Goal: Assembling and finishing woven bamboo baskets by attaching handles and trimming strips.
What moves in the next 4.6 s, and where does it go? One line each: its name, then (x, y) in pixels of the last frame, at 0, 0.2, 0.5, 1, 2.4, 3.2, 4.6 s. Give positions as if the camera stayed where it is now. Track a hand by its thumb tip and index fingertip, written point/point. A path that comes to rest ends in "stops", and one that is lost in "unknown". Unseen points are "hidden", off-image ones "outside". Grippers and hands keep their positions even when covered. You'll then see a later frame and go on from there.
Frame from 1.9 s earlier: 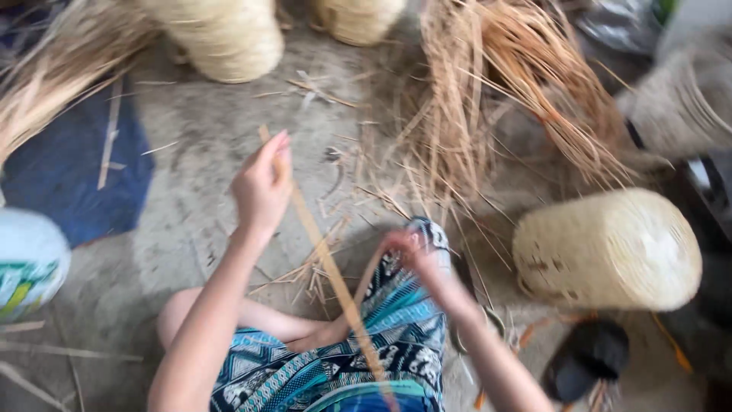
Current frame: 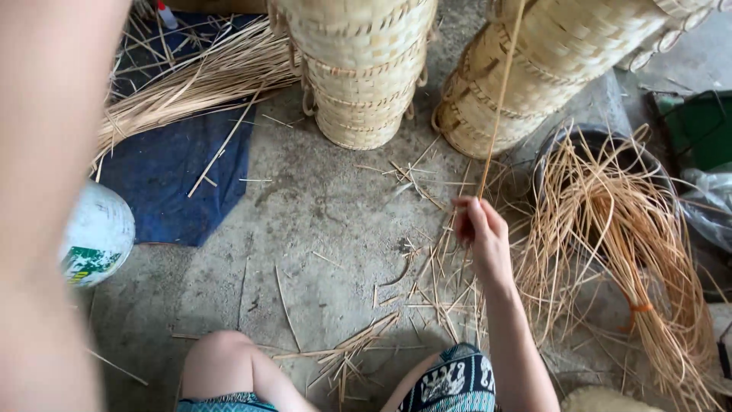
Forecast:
woven bamboo basket with handles: (359, 128) (359, 128) (371, 113) (390, 87) hidden (193, 150) (352, 278)
stack of nested woven baskets: (355, 51) (356, 70) (271, 255) (223, 211) hidden (205, 73) (317, 240)
thin rattan strip: (500, 103) (512, 98) hidden hidden hidden (306, 156) (494, 284)
right hand: (474, 203)/(454, 204) (487, 165)/(468, 167) (516, 97)/(502, 89) (353, 157)/(347, 144) (495, 223)/(474, 235) (348, 234)/(341, 225) (460, 323)/(452, 315)

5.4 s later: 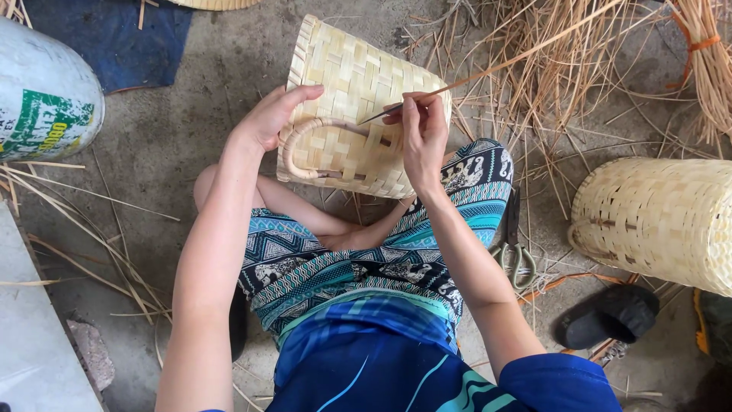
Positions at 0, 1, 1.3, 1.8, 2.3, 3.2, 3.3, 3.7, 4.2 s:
woven bamboo basket with handles: (360, 112) (353, 84) (349, 84) (339, 88) (360, 114) (347, 118) stops
thin rattan strip: (480, 74) (326, 16) outside (397, 202) (443, 38) (379, 74) (380, 75) stops
left hand: (317, 89)/(327, 90) (312, 85)/(329, 80) (308, 91)/(322, 84) (292, 66)/(309, 58) (311, 105)/(345, 93) (297, 95)/(318, 95) stops
right hand: (407, 101)/(403, 101) (365, 174)/(356, 169) (375, 84)/(353, 75) (406, 236)/(393, 238) (478, 16)/(433, 31) (379, 114)/(380, 107) (365, 118)/(366, 109) (352, 134)/(356, 121) (356, 130)/(361, 127)

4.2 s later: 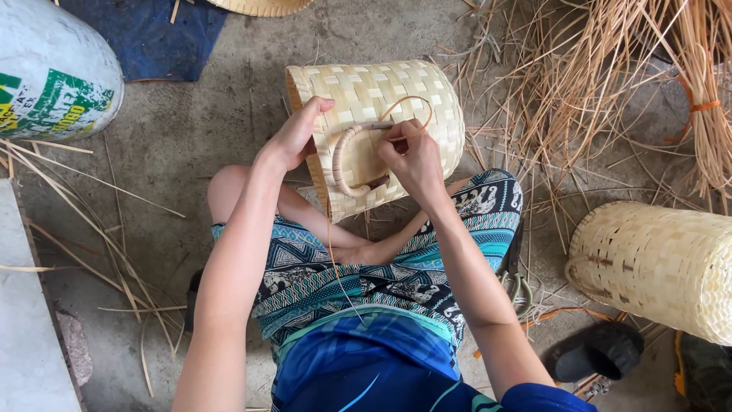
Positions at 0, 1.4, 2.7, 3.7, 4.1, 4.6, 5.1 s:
woven bamboo basket with handles: (372, 133) (374, 137) (390, 126) (342, 168) (360, 159) (367, 159) (369, 161)
thin rattan strip: (414, 98) (411, 110) (420, 103) (496, 263) (381, 215) (371, 218) (361, 207)
left hand: (328, 101)/(347, 108) (358, 162)/(362, 146) (360, 147)/(382, 138) (317, 98)/(341, 88) (341, 55)/(344, 59) (347, 54)/(342, 61) (348, 54)/(347, 58)
right hand: (383, 144)/(388, 141) (386, 154)/(387, 148) (353, 228)/(368, 203) (597, 336)/(575, 332) (417, 207)/(412, 184) (384, 133)/(366, 133) (385, 126)/(366, 127)

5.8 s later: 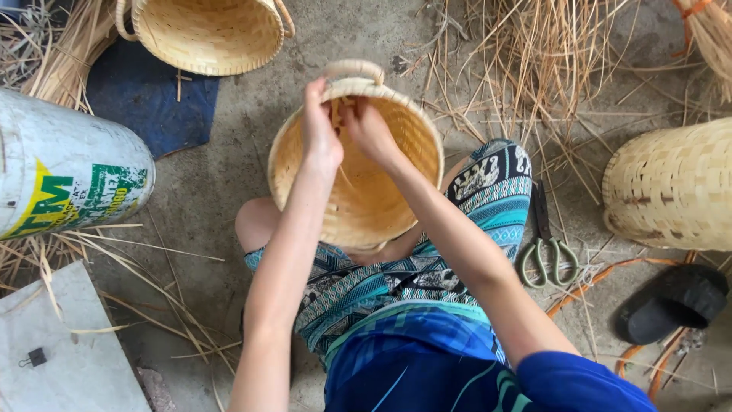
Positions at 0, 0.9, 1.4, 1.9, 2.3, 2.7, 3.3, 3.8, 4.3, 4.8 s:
woven bamboo basket with handles: (356, 160) (334, 181) (348, 169) (351, 167) (344, 168) (347, 164) (341, 159) (328, 137) (358, 104) (361, 116)
thin rattan strip: (345, 172) (337, 186) (506, 155) (471, 173) (449, 184) (405, 264) (401, 293) (411, 289) (399, 208) (367, 151)
left hand: (321, 86)/(335, 86) (316, 155)/(316, 165) (357, 166)/(321, 108) (340, 144)/(349, 155) (333, 143)/(333, 148) (338, 157)/(320, 130) (333, 160)/(326, 124) (342, 152)/(326, 126) (375, 189)/(376, 182) (365, 205)/(358, 196)
right hand: (348, 114)/(346, 107) (348, 175)/(341, 165) (683, 119)/(630, 131) unknown

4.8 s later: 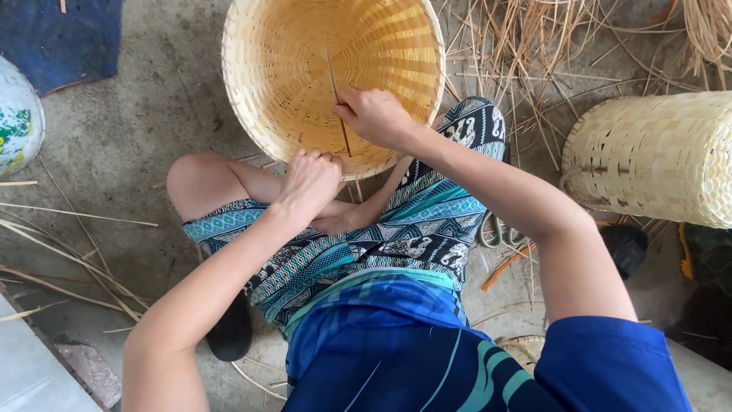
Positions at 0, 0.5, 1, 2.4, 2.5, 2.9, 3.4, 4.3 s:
woven bamboo basket with handles: (334, 74) (301, 68) (352, 105) (358, 96) (355, 80) (341, 89) (365, 108) (276, 64)
thin rattan strip: (341, 120) (304, 74) (371, 166) (368, 147) (406, 82) (473, 187) (377, 173) hidden
left hand: (339, 183)/(331, 173) (336, 171)/(328, 163) (317, 140)/(332, 133) (364, 185)/(369, 166) (368, 175)/(371, 164) (369, 189)/(375, 170) (372, 198)/(378, 181) (343, 138)/(332, 139)
right hand: (335, 119)/(343, 116) (350, 101)/(351, 75) (366, 157)/(364, 161) (361, 135)/(370, 134) (394, 126)/(403, 126) (534, 102)/(526, 85) (389, 170)/(398, 169) (314, 102)/(308, 85)

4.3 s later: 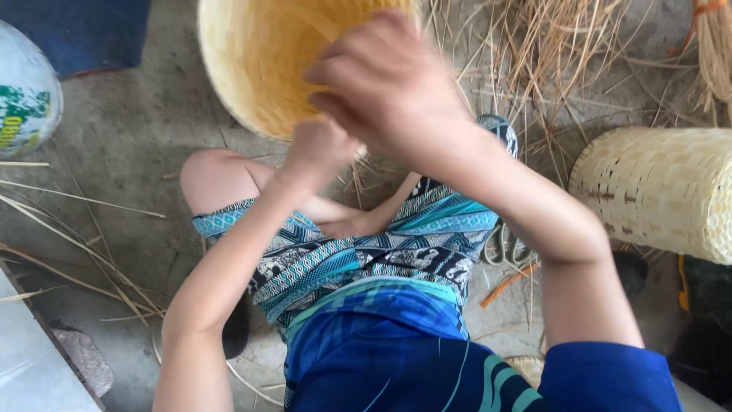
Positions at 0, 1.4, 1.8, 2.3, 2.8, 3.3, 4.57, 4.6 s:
woven bamboo basket with handles: (300, 57) (346, 59) (358, 81) (328, 74) (358, 104) (379, 120) (365, 115) (354, 111)
thin rattan strip: hidden (366, 107) (349, 127) (355, 127) (363, 127) (545, 148) (377, 232) (421, 218)
left hand: (358, 138)/(346, 138) (384, 157)/(375, 151) (373, 177)/(377, 165) (376, 162)/(370, 155) (329, 107)/(334, 106) (363, 142)/(365, 139) (346, 134)/(347, 129) (348, 139)/(344, 136)
right hand: (339, 99)/(336, 82) (391, 120)/(407, 106) (370, 149)/(385, 145) (345, 129)/(347, 128) (378, 137)/(388, 135) outside/(689, 187) (403, 159)/(381, 133) (410, 151)/(389, 126)

